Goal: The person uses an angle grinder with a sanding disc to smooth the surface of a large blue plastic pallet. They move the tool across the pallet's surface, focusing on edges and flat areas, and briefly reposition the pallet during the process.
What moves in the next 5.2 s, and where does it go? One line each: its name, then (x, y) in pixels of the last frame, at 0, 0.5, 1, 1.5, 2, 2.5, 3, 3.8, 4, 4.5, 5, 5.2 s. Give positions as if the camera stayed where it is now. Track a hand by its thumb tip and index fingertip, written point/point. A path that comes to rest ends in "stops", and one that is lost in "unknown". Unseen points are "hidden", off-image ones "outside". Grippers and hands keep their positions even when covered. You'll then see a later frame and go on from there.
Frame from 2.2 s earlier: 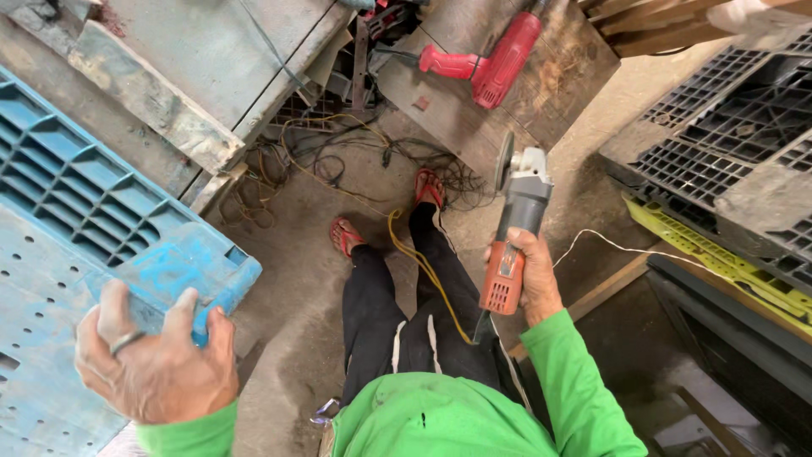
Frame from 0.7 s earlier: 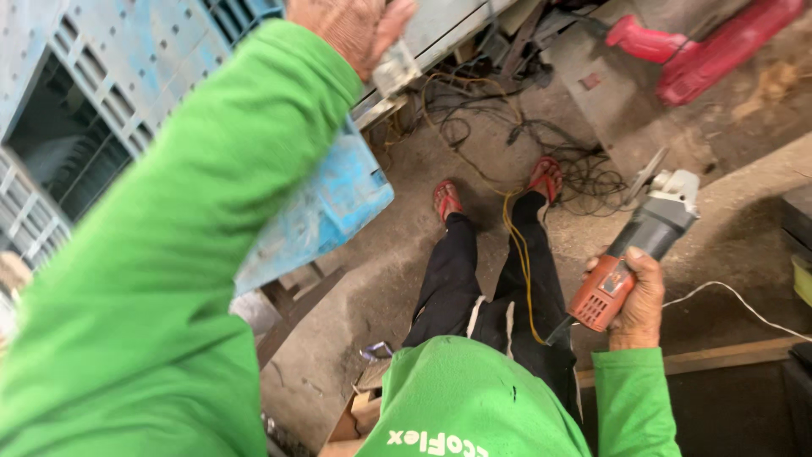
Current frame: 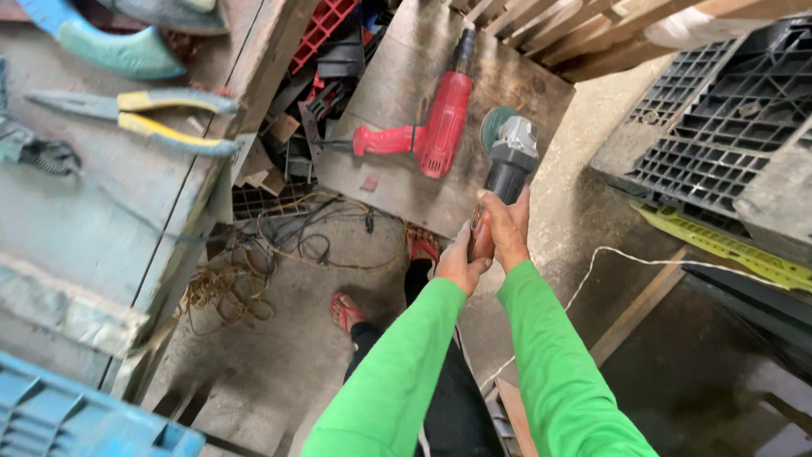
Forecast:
orange and grey angle grinder: (505, 180) (491, 120) (422, 274) (422, 274) (422, 274) (422, 274) (422, 274) (422, 274) (422, 274) hidden hidden hidden
large blue plastic pallet: (70, 419) (70, 419) (70, 419) outside outside outside outside outside outside outside outside outside
left hand: (488, 262)/(465, 220) (477, 215)/(462, 186) (358, 348)/(348, 323) outside outside outside outside outside outside outside outside outside
right hand: (482, 192)/(503, 177) (472, 132)/(513, 124) (416, 237)/(447, 208) outside outside outside outside outside outside outside outside outside

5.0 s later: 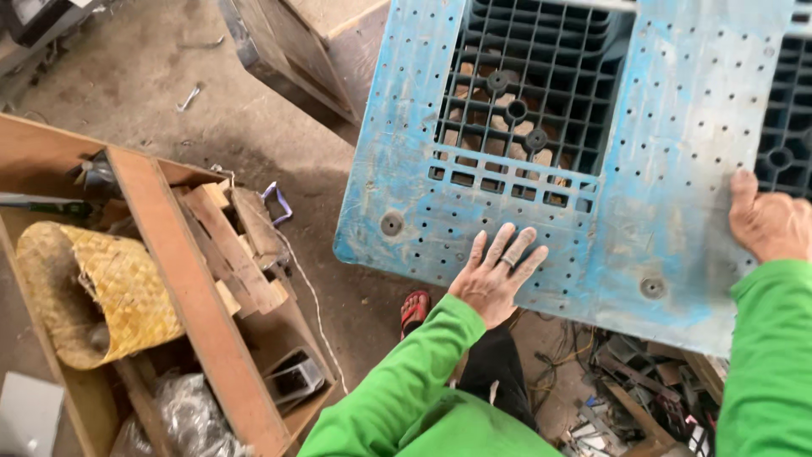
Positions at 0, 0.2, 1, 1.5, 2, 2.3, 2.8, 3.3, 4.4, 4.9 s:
large blue plastic pallet: (622, 127) (645, 117) (682, 121) (723, 79) (743, 52) (750, 78) (692, 68) (716, 43) (705, 44) (725, 55)
left hand: (510, 294)/(543, 250) (478, 282)/(513, 243) (368, 232)/(394, 226) (398, 210)/(424, 210) (420, 161)/(444, 158) (425, 136)/(449, 138) (489, 212)/(461, 220) (617, 153)/(617, 107) (628, 158)/(628, 115) (622, 147)/(621, 98)
right hand: (740, 182)/(750, 219) (718, 208)/(729, 243) (680, 247)/(680, 288) (699, 266)/(698, 304) (702, 253)/(697, 283) (704, 249)/(694, 282) (700, 209)/(689, 237) (704, 206)/(697, 234) (722, 200)/(720, 225) (708, 203)/(709, 226)

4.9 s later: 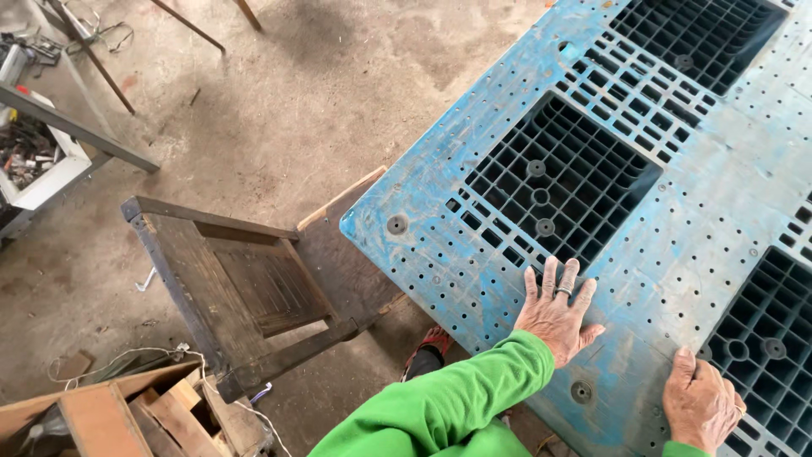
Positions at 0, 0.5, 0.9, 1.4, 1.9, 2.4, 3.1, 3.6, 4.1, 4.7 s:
large blue plastic pallet: (660, 209) (661, 216) (647, 248) (616, 241) (618, 215) (629, 210) (617, 282) (601, 310) (608, 361) (712, 413)
left hand: (600, 326)/(589, 276) (605, 329)/(595, 278) (585, 311)/(580, 263) (579, 312)/(573, 264) (565, 326)/(561, 284) (558, 375)/(567, 334) (564, 355)/(564, 327) (557, 326)/(561, 302) (500, 311)/(492, 286) (492, 324)/(470, 295)
right hand: (681, 356)/(684, 371) (686, 365)/(687, 383) (662, 340)/(661, 358) (656, 344)/(656, 360) (654, 358)/(655, 369) (653, 350)/(653, 359) (734, 398)/(726, 423) (727, 405)/(712, 428) outside/(733, 452) outside

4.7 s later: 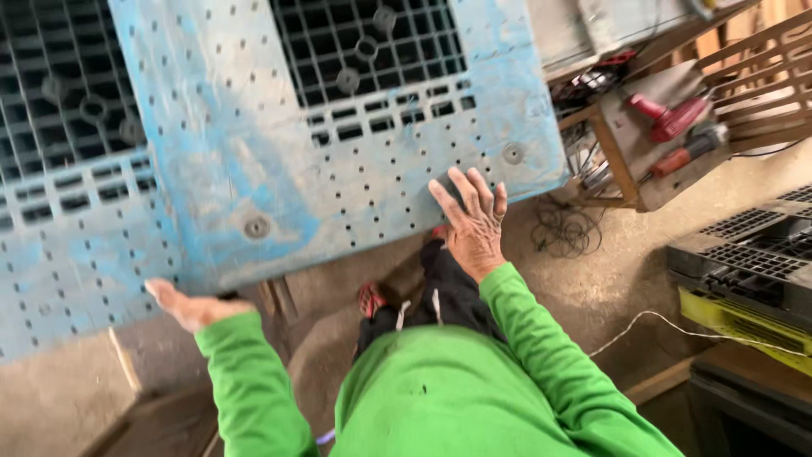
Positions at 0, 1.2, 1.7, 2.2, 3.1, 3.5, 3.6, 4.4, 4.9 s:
orange and grey angle grinder: (689, 150) (689, 150) (689, 150) (689, 150) (689, 150) (689, 150) (689, 150) (704, 180) (689, 175)
large blue plastic pallet: (241, 127) (263, 108) (299, 57) (405, 49) outside (496, 36) (478, 90) stops
left hand: (155, 289)/(153, 286) (411, 245)/(384, 213) (403, 200)/(341, 162) (563, 150)/(524, 101) (585, 110)/(577, 113) (614, 132)/(582, 89) (666, 200)/(654, 180) (670, 209)/(678, 197) (635, 254)/(646, 243)
right hand: (449, 220)/(432, 183) (480, 215)/(491, 172) (471, 322)/(464, 310) (574, 199)/(575, 173) (583, 114)/(576, 83) (592, 145)/(587, 126) (619, 170)/(613, 164) (677, 197)/(668, 203) (648, 203)/(627, 208)

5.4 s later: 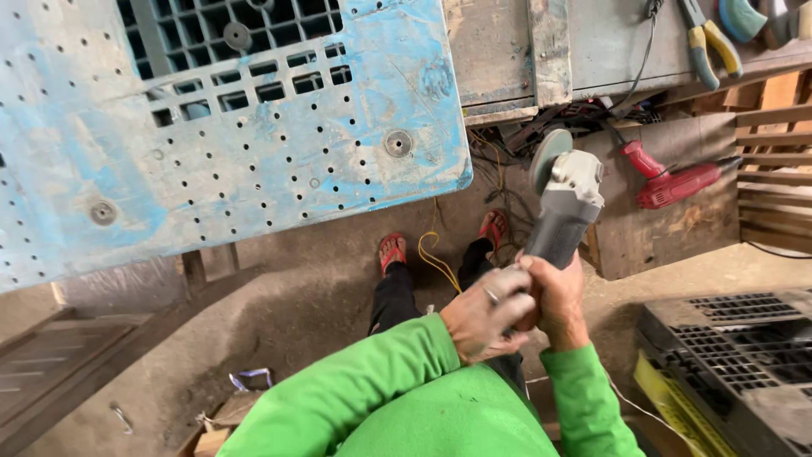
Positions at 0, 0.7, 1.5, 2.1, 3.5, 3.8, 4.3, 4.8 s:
orange and grey angle grinder: (556, 235) (516, 245) (520, 239) (535, 241) (505, 263) (508, 235) (490, 217) (482, 212)
left hand: (524, 340)/(524, 293) (556, 272)/(553, 250) (560, 262)/(559, 243) (558, 276)/(543, 253) (527, 282)/(543, 251) (541, 261)/(569, 232) (528, 238)/(552, 209) (522, 221)/(547, 195)
right hand: (530, 260)/(537, 244) (524, 303)/(542, 251) (528, 299)/(541, 240) (509, 309)/(511, 257) (503, 316)/(529, 260) (525, 297)/(561, 237) (520, 273)/(545, 213) (516, 261)/(539, 197)

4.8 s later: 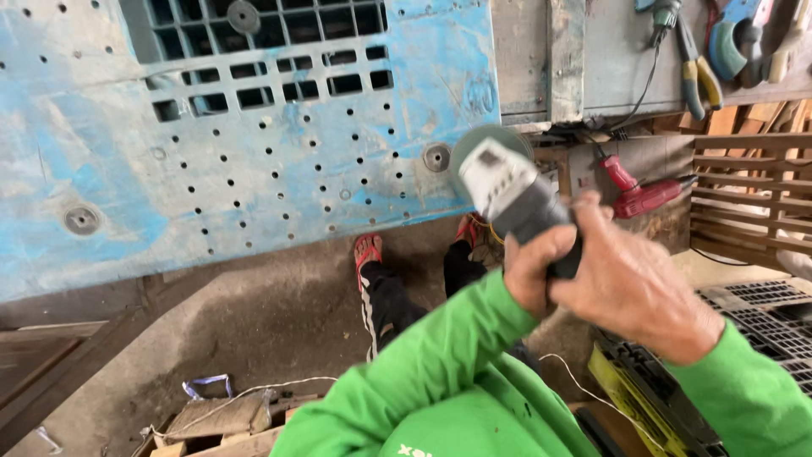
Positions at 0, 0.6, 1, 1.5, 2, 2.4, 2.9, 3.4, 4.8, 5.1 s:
orange and grey angle grinder: (532, 215) (496, 251) (497, 248) (499, 225) (525, 205) (541, 161) (533, 223) (545, 217) (554, 112) (554, 97)
left hand: (567, 225)/(584, 199) (527, 260)/(527, 237) (529, 243)/(532, 224) (541, 238)/(540, 215) (561, 236)/(562, 213) (577, 191)/(584, 173) (568, 241)/(574, 204) (584, 242)/(589, 210) (593, 97)/(594, 77) (592, 91)/(595, 75)
right hand: (553, 264)/(577, 201) (514, 305)/(541, 227) (515, 297)/(529, 215) (516, 288)/(527, 209) (534, 270)/(567, 205) (549, 234)/(582, 171) (545, 281)/(569, 205) (561, 277)/(583, 202) (575, 165)/(591, 98) (581, 153)/(601, 88)

